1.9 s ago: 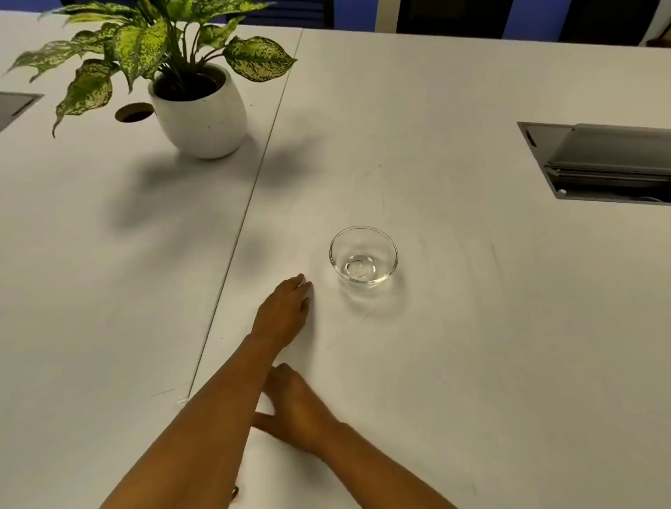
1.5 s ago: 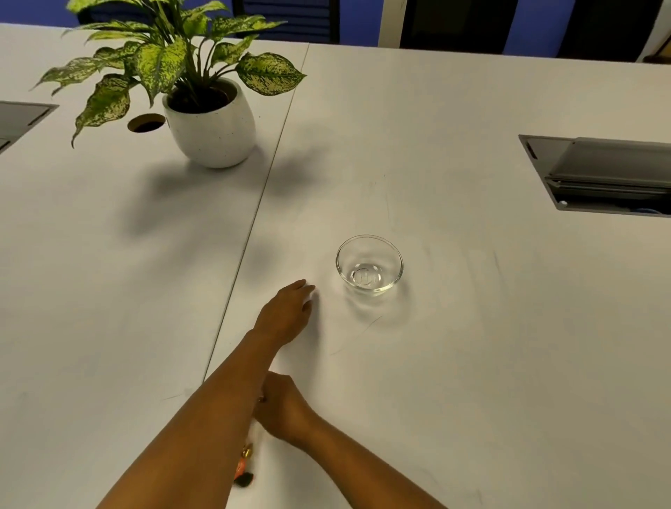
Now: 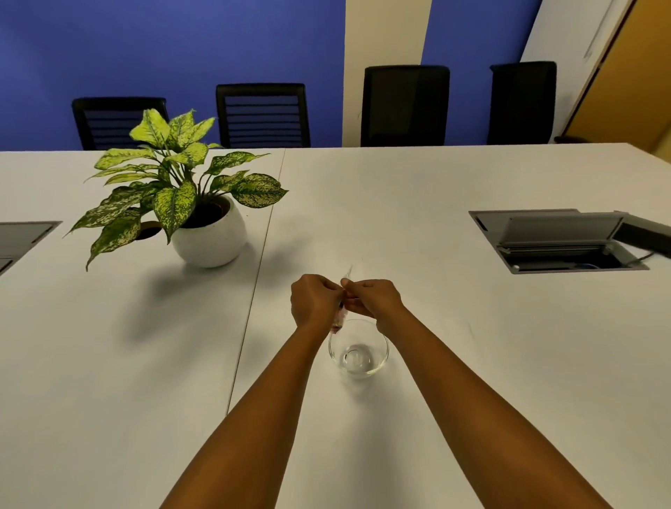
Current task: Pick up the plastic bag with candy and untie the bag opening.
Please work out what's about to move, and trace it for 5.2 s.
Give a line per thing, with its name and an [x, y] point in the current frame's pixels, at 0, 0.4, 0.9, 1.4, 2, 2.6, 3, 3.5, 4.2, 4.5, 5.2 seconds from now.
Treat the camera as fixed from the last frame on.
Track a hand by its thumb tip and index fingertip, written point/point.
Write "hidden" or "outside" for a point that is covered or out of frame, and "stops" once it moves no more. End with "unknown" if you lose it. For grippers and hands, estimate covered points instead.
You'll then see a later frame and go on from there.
clear plastic bag: [341, 310] [355, 305] [372, 305] [366, 302] [353, 302] [341, 303] [349, 307] [348, 308] [347, 309] [342, 305] [342, 313]
orange and gold wrapped candies: [338, 322] [356, 321] [376, 318] [370, 316] [356, 313] [341, 315] [351, 317] [349, 319] [348, 321] [343, 316] [343, 327]
left hand: [341, 286]/[337, 289] [355, 296]/[350, 297] [360, 282]/[355, 285] [356, 290]/[351, 286] [344, 286]/[343, 284] [340, 287]/[339, 287] [343, 283]/[342, 289] [342, 289]/[343, 289] [336, 289]/[338, 292] [337, 281]/[340, 288] [342, 308]/[342, 309]
right hand: [342, 284]/[345, 291] [357, 293]/[355, 296] [358, 288]/[360, 289] [361, 282]/[357, 283] [348, 281]/[346, 281] [347, 282]/[345, 283] [349, 280]/[348, 281] [351, 281]/[349, 283] [357, 281]/[356, 283] [348, 282]/[352, 285] [349, 297]/[349, 296]

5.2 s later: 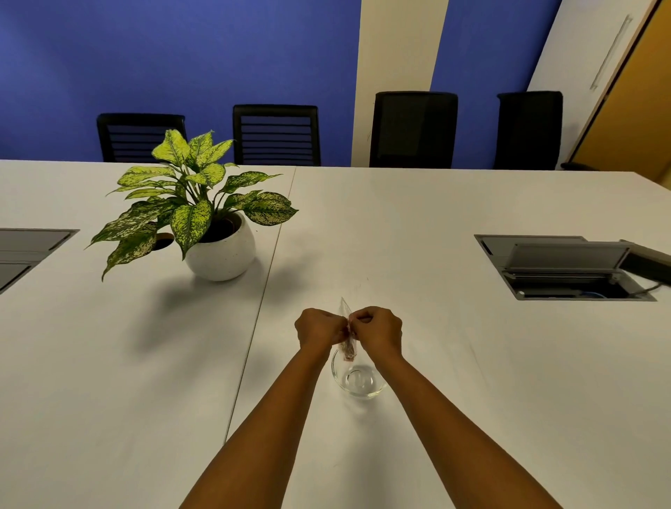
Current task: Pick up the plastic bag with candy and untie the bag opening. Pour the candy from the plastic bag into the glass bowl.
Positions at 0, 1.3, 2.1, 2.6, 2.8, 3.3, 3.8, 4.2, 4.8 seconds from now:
clear plastic bag: [347, 335] [347, 322] [370, 330] [382, 346] [381, 348] [370, 347] [368, 343] [366, 343] [365, 326]
orange and gold wrapped candies: [348, 349] [342, 328] [377, 340] [390, 348] [392, 351] [375, 353] [366, 367] [360, 374] [360, 374]
left hand: [347, 329]/[347, 331] [331, 302]/[333, 298] [351, 291]/[353, 298] [352, 319]/[350, 324] [351, 330]/[349, 332] [346, 347]/[341, 348] [346, 349]/[343, 349] [346, 348]/[343, 349] [334, 308]/[333, 307]
right hand: [354, 318]/[354, 317] [375, 314]/[368, 320] [399, 324]/[387, 326] [412, 327]/[405, 328] [412, 326]/[404, 326] [394, 320]/[388, 320] [388, 317]/[384, 315] [381, 311]/[377, 309] [402, 308]/[392, 310]

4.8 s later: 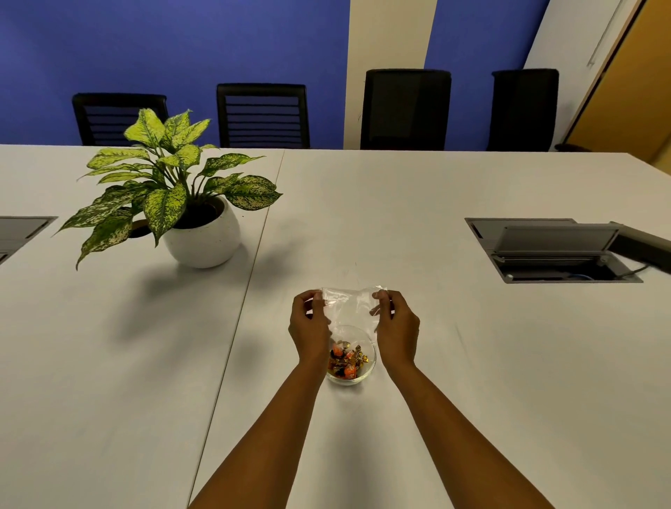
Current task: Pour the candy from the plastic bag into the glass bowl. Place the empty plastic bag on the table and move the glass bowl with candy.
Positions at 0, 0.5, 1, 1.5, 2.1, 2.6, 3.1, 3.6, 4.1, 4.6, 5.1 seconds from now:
clear plastic bag: [350, 312] [349, 311] [344, 323] [316, 371] [259, 477] [264, 492] [271, 508] [271, 508] [271, 508] hidden hidden
small glass bowl: [348, 357] [348, 357] [348, 357] [348, 357] [348, 357] [348, 357] [343, 356] [346, 355] [329, 304] [264, 264] [258, 274]
orange and gold wrapped candies: [347, 361] [347, 361] [347, 361] [347, 361] [347, 361] [347, 361] [343, 359] [345, 360] [326, 309] [263, 270] [256, 279]
left hand: [315, 294]/[316, 293] [315, 295]/[316, 291] [312, 309]/[312, 300] [281, 378]/[280, 351] [200, 502]/[203, 478] [206, 507]/[200, 490] [304, 393]/[280, 354] [345, 391]/[328, 338] [330, 337]/[309, 291] [264, 285]/[251, 254] [256, 294]/[243, 264]
right hand: [385, 293]/[376, 295] [382, 291]/[375, 300] [380, 308]/[372, 313] [352, 371]/[345, 366] [280, 497]/[278, 484] outside/[291, 476] [331, 392]/[368, 345] [348, 393]/[355, 339] [335, 334]/[336, 296] [265, 284]/[277, 251] [258, 291]/[271, 261]

